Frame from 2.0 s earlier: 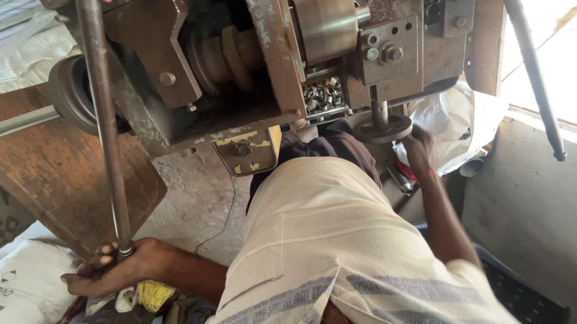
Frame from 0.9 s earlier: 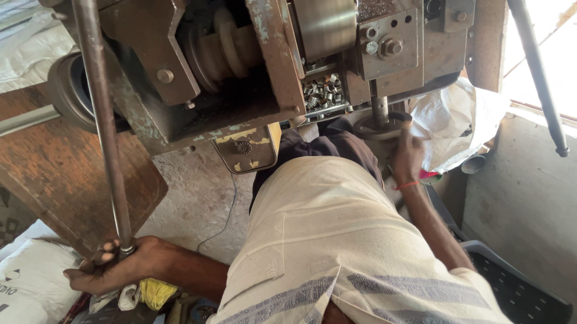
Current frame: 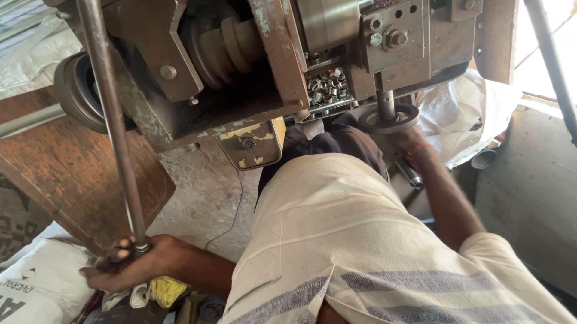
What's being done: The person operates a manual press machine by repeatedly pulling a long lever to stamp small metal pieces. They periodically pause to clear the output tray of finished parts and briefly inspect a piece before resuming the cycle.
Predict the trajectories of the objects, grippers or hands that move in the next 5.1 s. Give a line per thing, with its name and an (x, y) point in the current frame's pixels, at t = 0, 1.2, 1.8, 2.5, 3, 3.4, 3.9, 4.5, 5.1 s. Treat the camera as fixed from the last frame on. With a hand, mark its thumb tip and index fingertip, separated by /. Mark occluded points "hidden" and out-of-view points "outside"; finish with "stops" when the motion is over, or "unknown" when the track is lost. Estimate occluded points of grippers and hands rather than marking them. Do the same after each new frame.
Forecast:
left hand: (82, 279)/(106, 261) (75, 279)/(97, 264) (74, 274)/(99, 261) (70, 279)/(97, 266) (70, 280)/(96, 265) (73, 278)/(97, 261) (73, 273)/(98, 260) (81, 271)/(102, 257) (72, 277)/(96, 261)
right hand: (378, 133)/(377, 128) (432, 106)/(406, 133) (398, 128)/(392, 126) (373, 136)/(373, 131) (391, 124)/(380, 137) (432, 110)/(401, 122) (387, 121)/(379, 139) (371, 132)/(374, 132) (387, 125)/(383, 122)

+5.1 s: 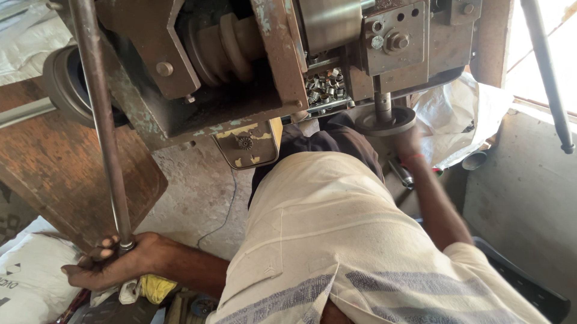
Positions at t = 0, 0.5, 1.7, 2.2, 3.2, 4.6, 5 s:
right hand: (386, 127)/(382, 124) (435, 113)/(404, 127) (371, 143)/(371, 139) (386, 130)/(376, 127) (432, 112)/(406, 140) (386, 126)/(381, 120) (421, 117)/(396, 125)

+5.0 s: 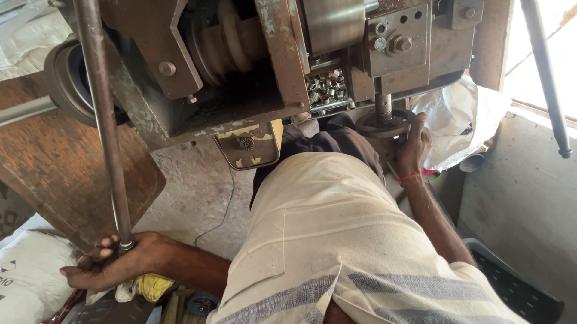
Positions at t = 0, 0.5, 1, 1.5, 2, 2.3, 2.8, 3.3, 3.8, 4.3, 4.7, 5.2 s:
left hand: (64, 278)/(89, 259) (67, 279)/(90, 260) (67, 278)/(91, 259) (81, 275)/(90, 253) (66, 275)/(88, 257) (66, 276)/(85, 256) (66, 276)/(85, 254) (67, 278)/(90, 258) (65, 277)/(91, 259) (63, 279)/(86, 260) (60, 279)/(88, 263) (68, 280)/(89, 263)
right hand: (423, 118)/(398, 126) (435, 110)/(408, 137) (385, 126)/(379, 123) (379, 134)/(384, 120) (379, 127)/(376, 128) (413, 121)/(390, 131) (431, 110)/(399, 127) (433, 109)/(400, 125) (435, 109)/(402, 126) (384, 129)/(375, 135) (385, 141)/(378, 138) (365, 135)/(360, 133)

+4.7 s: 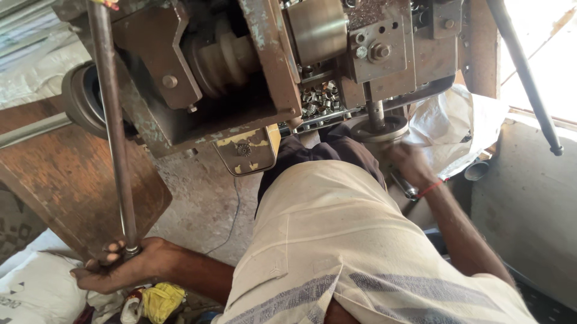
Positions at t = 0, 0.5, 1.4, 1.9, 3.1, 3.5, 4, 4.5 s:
right hand: (381, 146)/(374, 143) (362, 142)/(357, 140) (417, 115)/(391, 130) (404, 122)/(389, 144) (379, 139)/(366, 143) (383, 135)/(369, 139) (422, 114)/(398, 137) (358, 135)/(360, 133)

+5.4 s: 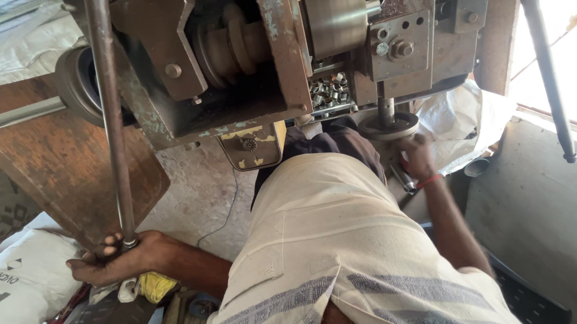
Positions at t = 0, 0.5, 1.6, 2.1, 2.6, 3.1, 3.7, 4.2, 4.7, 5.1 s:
long steel lever: (112, 114) (109, 115) (113, 113) (115, 116) (113, 114) (110, 114) (109, 111) (100, 110) (81, 103) (72, 100)
left hand: (68, 267)/(95, 256) (69, 268)/(97, 257) (72, 264)/(95, 254) (75, 268)/(96, 250) (71, 265)/(96, 252) (73, 265)/(88, 251) (72, 268)/(97, 256) (64, 266)/(86, 252) (48, 265)/(69, 249) (41, 263)/(65, 248)
right hand: (387, 142)/(377, 139) (423, 117)/(398, 130) (398, 135)/(389, 137) (378, 142)/(376, 129) (376, 131)/(371, 134) (432, 109)/(400, 122) (435, 108)/(403, 128) (429, 109)/(405, 129) (431, 111)/(396, 123) (430, 107)/(400, 126)

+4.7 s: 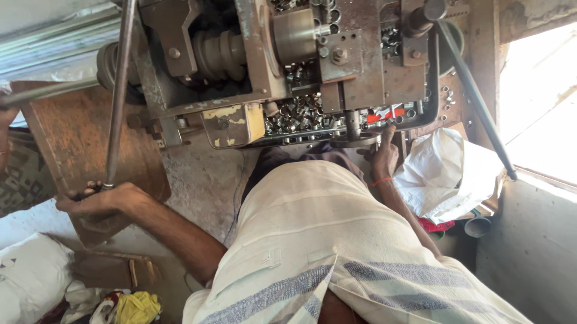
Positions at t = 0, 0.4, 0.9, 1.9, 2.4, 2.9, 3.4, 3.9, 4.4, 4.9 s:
long steel lever: (120, 86) (115, 78) (113, 79) (163, 135) (177, 118) (172, 94) (170, 91) (158, 86) (155, 90) (156, 93)
round metal handwheel: (356, 140) (355, 139) (356, 134) (360, 127) (357, 133) (357, 136) (357, 139) (360, 137) (365, 141) (362, 143)
left hand: (53, 199)/(73, 193) (48, 193)/(70, 188) (40, 192)/(68, 185) (168, 164)/(159, 148) (195, 170)/(177, 154) (188, 165)/(183, 156) (184, 167)/(188, 165) (150, 165)/(169, 168) (144, 169)/(149, 163) (136, 177)/(141, 171)
right hand: (394, 128)/(370, 142) (394, 126)/(372, 144) (387, 125)/(372, 146) (353, 143)/(367, 141) (348, 146)/(361, 145) (341, 149)/(343, 145) (341, 150)/(341, 147) (336, 150)/(343, 145) (339, 143)/(349, 145) (340, 147)/(348, 147)

